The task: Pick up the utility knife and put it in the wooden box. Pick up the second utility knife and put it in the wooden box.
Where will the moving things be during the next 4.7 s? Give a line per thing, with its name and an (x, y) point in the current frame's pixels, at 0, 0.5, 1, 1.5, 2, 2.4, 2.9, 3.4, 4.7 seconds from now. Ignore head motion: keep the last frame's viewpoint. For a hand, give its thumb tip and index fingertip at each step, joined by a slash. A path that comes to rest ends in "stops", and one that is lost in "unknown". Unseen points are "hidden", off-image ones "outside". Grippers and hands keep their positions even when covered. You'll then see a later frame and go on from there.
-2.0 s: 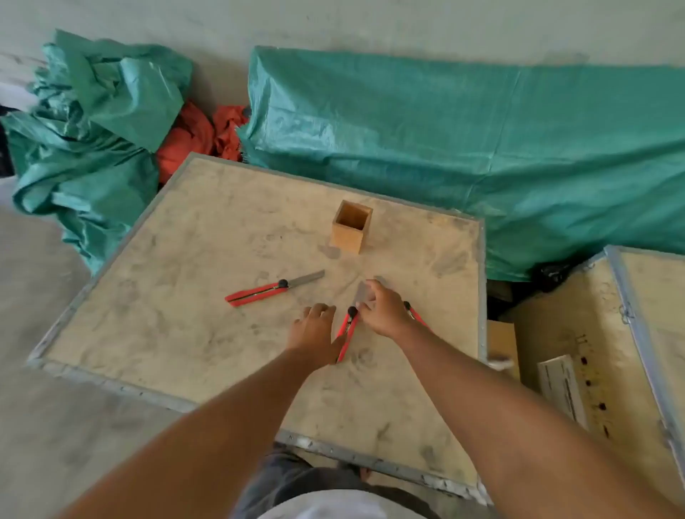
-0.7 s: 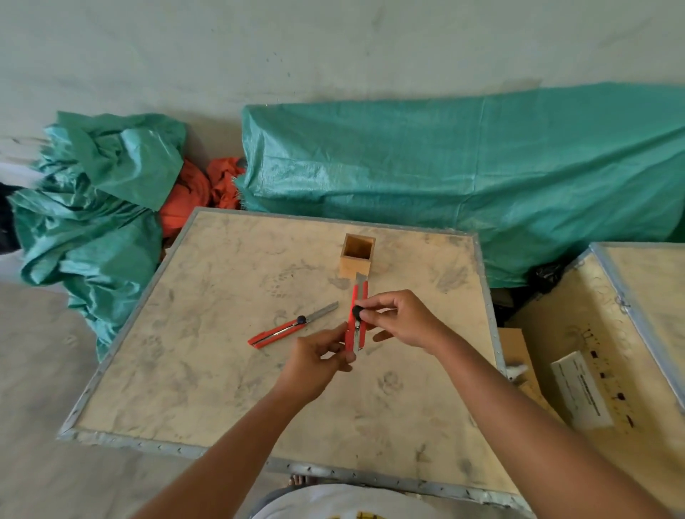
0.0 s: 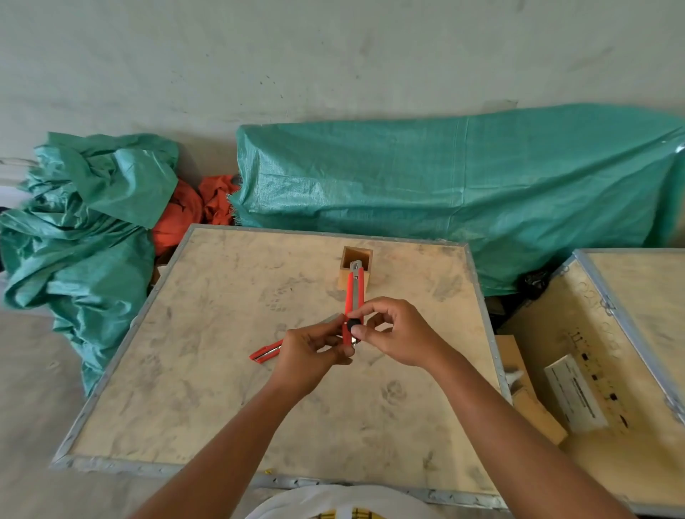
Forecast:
red utility knife: (354, 302) (365, 289) (376, 244) (368, 244) (362, 256) stops
red utility knife: (270, 350) (270, 350) (270, 350) (270, 350) (270, 350) (270, 350) (285, 340) (293, 339) (381, 291)
left hand: (352, 351)/(351, 316) (363, 339)/(363, 303) (363, 276)/(358, 256) (350, 269)/(340, 258) (347, 268)/(339, 261) (300, 314)/(293, 308) (268, 360)/(273, 350) (288, 363)/(284, 348) (373, 341)/(370, 313)
right hand: (352, 329)/(351, 316) (360, 317)/(370, 311) (382, 245)/(379, 232) (370, 247)/(367, 235) (368, 258)/(365, 245) (332, 305)/(329, 295) (297, 340)/(304, 329) (311, 325)/(311, 318) (375, 319)/(377, 309)

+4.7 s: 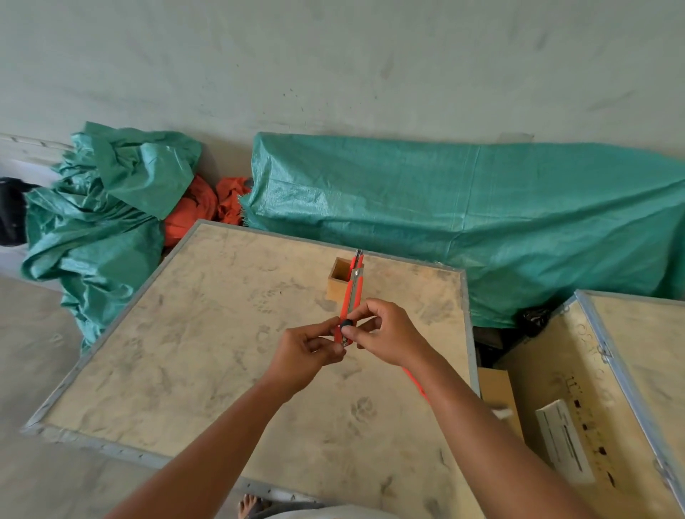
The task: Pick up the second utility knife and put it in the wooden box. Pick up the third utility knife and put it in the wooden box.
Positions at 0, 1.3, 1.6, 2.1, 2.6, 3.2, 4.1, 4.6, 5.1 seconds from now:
red utility knife: (351, 303) (362, 249) (356, 261) (343, 269) stops
red utility knife: (414, 381) (414, 381) (414, 381) (414, 381) (414, 381) (412, 379) (377, 322) (352, 313) (350, 291)
left hand: (339, 351)/(340, 323) (345, 274)/(342, 255) (341, 282)/(334, 269) (340, 282)/(335, 268) (360, 323)/(353, 311) (386, 340)/(385, 334) (366, 343)/(367, 325) (333, 335)/(339, 320) (332, 324)/(338, 308)
right hand: (344, 330)/(347, 320) (362, 252)/(359, 240) (357, 264)/(354, 255) (358, 270)/(354, 261) (402, 320)/(398, 311) (406, 362)/(398, 353) (382, 298)/(384, 284) (361, 302)/(357, 289) (345, 314)/(341, 299)

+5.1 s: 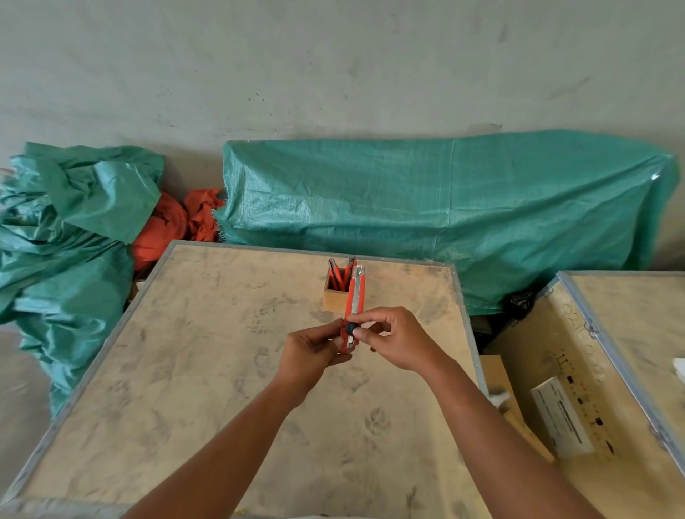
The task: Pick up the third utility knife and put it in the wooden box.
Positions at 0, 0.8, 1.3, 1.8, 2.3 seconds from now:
red utility knife: (354, 305) (371, 296) (369, 272) (357, 246) (354, 256)
left hand: (341, 344)/(345, 325) (353, 334)/(360, 314) (349, 308)/(354, 296) (342, 286)/(322, 266) (341, 287)/(333, 269)
right hand: (354, 332)/(347, 316) (363, 323)/(369, 314) (372, 283)/(368, 269) (361, 263)/(356, 251) (356, 284)/(352, 267)

